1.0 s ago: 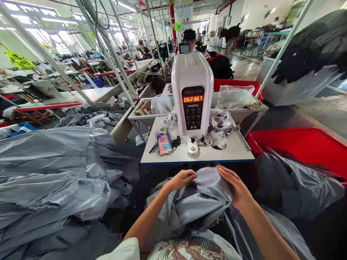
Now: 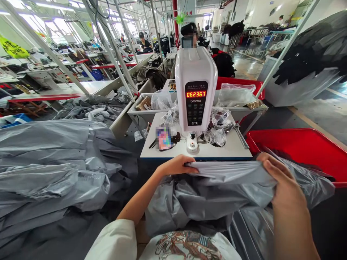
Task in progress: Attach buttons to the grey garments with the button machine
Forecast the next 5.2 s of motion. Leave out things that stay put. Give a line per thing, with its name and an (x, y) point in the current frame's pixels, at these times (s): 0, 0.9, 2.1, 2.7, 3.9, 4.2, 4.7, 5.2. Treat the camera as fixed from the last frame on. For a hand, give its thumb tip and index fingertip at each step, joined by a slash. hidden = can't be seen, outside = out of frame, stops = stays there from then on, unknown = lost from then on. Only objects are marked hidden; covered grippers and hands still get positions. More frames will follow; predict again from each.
grey garment: (203, 194) (200, 200) (195, 184) (195, 185) (194, 174) (191, 162) (199, 174) (199, 180)
left hand: (198, 172)/(194, 170) (199, 179)/(196, 169) (189, 148)/(190, 150) (188, 140)/(188, 146) (186, 147)/(192, 142) (190, 146)/(193, 143) stops
right hand: (264, 162)/(260, 166) (201, 158)/(198, 161) (195, 146)/(195, 148) (195, 140)/(195, 143) (195, 140)/(194, 143) (196, 141)/(195, 143) (214, 143)/(211, 143) (221, 140)/(219, 142)

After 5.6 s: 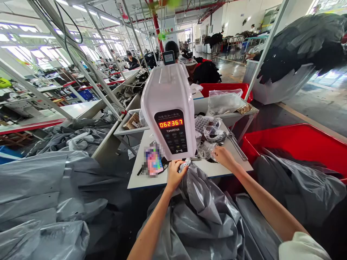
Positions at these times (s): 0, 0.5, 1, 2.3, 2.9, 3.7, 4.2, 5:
grey garment: (198, 215) (198, 219) (196, 219) (195, 219) (191, 221) (185, 222) stops
right hand: (213, 153)/(214, 157) (214, 153)/(212, 153) (215, 154)/(214, 156) (219, 153)/(219, 153) (188, 162)/(187, 162) (186, 164)/(184, 163) (191, 170)/(183, 163) (189, 171)/(181, 165)

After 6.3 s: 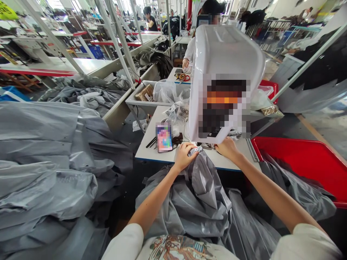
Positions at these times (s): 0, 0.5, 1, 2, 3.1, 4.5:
right hand: (217, 144)/(216, 145) (218, 144)/(217, 145) (208, 147)/(207, 149) (199, 148)/(201, 150) (197, 151)/(195, 151) (199, 151)/(199, 151)

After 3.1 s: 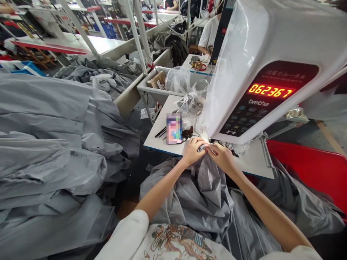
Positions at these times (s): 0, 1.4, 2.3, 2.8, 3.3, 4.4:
grey garment: (198, 194) (197, 193) (197, 193) (198, 193) (193, 196) (192, 200)
right hand: (208, 148)/(205, 147) (210, 148)/(210, 148) (211, 148)/(209, 147) (209, 147)/(208, 147) (211, 147)/(213, 147) (211, 148)/(213, 151)

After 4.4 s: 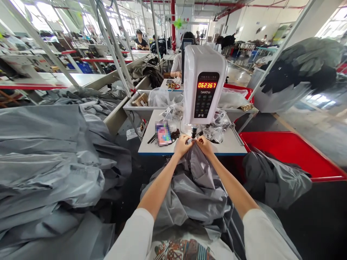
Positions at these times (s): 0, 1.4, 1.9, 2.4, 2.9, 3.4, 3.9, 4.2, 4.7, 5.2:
grey garment: (191, 188) (194, 175) (197, 176) (196, 176) (192, 180) (191, 181) (192, 182) (192, 180) (192, 177) (193, 174)
left hand: (193, 142)/(192, 139) (193, 153)/(190, 155) (187, 164)/(186, 166) (195, 160)/(191, 164) (202, 193)/(197, 203) (200, 191)/(195, 201) (200, 190)/(196, 201) (198, 192)/(194, 200) (195, 178)/(192, 189) (191, 142)/(188, 151)
right hand: (196, 140)/(198, 142) (198, 155)/(200, 151) (210, 163)/(209, 163) (203, 156)/(204, 160) (219, 120)/(216, 121) (219, 123)/(216, 124) (208, 126)/(207, 126) (194, 138)/(192, 137) (195, 139)/(193, 137) (198, 144)/(199, 149)

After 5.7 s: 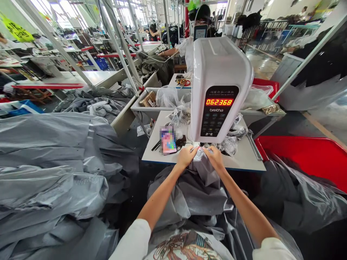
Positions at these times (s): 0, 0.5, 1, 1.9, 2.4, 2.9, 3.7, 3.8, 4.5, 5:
left hand: (197, 147)/(194, 154) (197, 149)/(199, 148) stops
right hand: (204, 148)/(206, 153) (206, 152)/(207, 150) (234, 146)/(230, 145) (228, 147)/(226, 147) (229, 148)/(228, 149) (229, 149)/(228, 149) (228, 147)/(227, 148) (229, 147)/(227, 148) (229, 147)/(228, 146) (230, 144)/(230, 146)

